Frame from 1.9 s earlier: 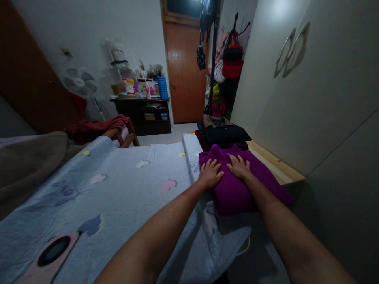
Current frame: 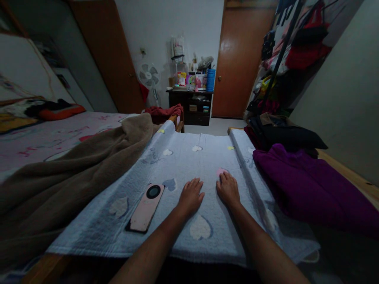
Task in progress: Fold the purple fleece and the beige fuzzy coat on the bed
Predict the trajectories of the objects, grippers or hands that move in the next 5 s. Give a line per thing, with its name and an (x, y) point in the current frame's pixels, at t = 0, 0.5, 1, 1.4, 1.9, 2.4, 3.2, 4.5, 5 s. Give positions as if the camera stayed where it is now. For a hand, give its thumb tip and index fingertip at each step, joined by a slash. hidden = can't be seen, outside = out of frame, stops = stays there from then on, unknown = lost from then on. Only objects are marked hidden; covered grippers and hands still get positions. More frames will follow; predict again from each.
beige fuzzy coat: (77, 180) (77, 180) (52, 191) (42, 187) (92, 178) (88, 181) (80, 186) (123, 180) (160, 179)
left hand: (202, 193)/(203, 184) (140, 162)/(139, 153) (128, 159)/(130, 156) (134, 141)/(139, 138) (168, 166)/(171, 167) (139, 184)/(146, 173) (167, 178)/(171, 175) (132, 174)/(118, 153) (163, 203)/(173, 179)

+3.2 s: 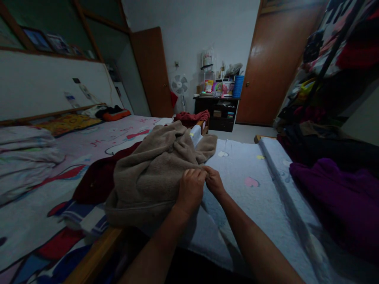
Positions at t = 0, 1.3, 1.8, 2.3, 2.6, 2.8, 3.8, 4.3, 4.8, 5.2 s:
beige fuzzy coat: (157, 172) (188, 172) (205, 177) (208, 174) (221, 167) (228, 171) (217, 174) (222, 165) (211, 170) (215, 170)
left hand: (202, 177)/(204, 175) (176, 169)/(167, 151) (197, 200)/(207, 180) (201, 187)/(209, 182) (215, 181)/(219, 180) (234, 196)/(233, 197) (199, 187)/(206, 185) (229, 185)/(234, 183) unknown

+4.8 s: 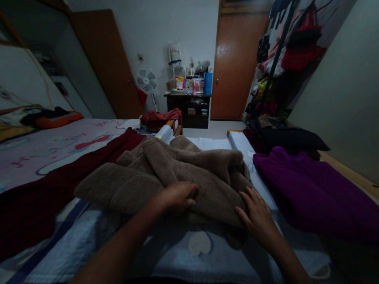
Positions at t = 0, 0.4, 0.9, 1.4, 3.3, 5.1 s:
beige fuzzy coat: (172, 177) (173, 179) (170, 177) (166, 175) (189, 184) (190, 184)
right hand: (237, 206)/(238, 193) (240, 214)/(255, 194) (236, 212)/(252, 191) (234, 186)/(241, 171) (244, 187)/(253, 175) (210, 193)/(219, 178)

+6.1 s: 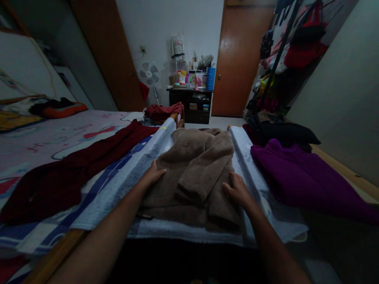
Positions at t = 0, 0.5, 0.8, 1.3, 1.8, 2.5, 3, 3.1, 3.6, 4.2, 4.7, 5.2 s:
beige fuzzy coat: (194, 175) (195, 175) (194, 175) (191, 172) (197, 175) (198, 174) (202, 174) (201, 174) (202, 172) (205, 171) (207, 172) (207, 173)
right hand: (224, 184)/(227, 174) (236, 194)/(231, 176) (227, 200)/(220, 180) (227, 191)/(221, 187) (266, 184)/(262, 172) (248, 188)/(240, 180) (272, 170)/(277, 158) (245, 183)/(242, 172) (235, 205)/(224, 194) (229, 209)/(222, 189) (246, 207)/(236, 192) (262, 206)/(252, 200)

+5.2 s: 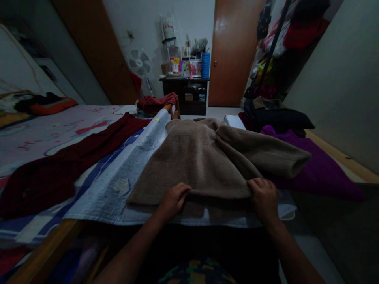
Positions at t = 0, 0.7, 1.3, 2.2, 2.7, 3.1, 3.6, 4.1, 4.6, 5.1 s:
left hand: (186, 193)/(193, 191) (195, 206)/(198, 196) (193, 197)/(199, 193) (206, 224)/(205, 201) (201, 213)/(204, 207) (200, 211)/(204, 202) (203, 217)/(207, 199) (169, 149)/(161, 140) (188, 161)/(190, 147) unknown
right hand: (253, 190)/(244, 185) (226, 213)/(217, 195) (215, 208)/(211, 208) (220, 198)/(212, 192) (245, 195)/(240, 199) (229, 198)/(221, 191) (209, 168)/(207, 161) (200, 169)/(202, 159) (204, 148)/(204, 145) (203, 152)/(204, 147)

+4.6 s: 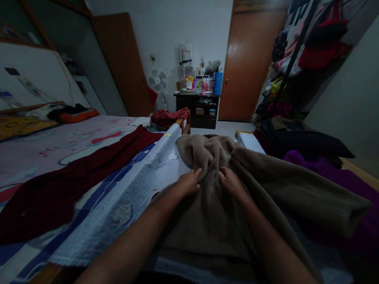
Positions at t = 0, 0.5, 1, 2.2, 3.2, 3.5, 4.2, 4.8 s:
beige fuzzy coat: (213, 197) (210, 192) (206, 187) (204, 186) (204, 184) (203, 183) (205, 189) (209, 192)

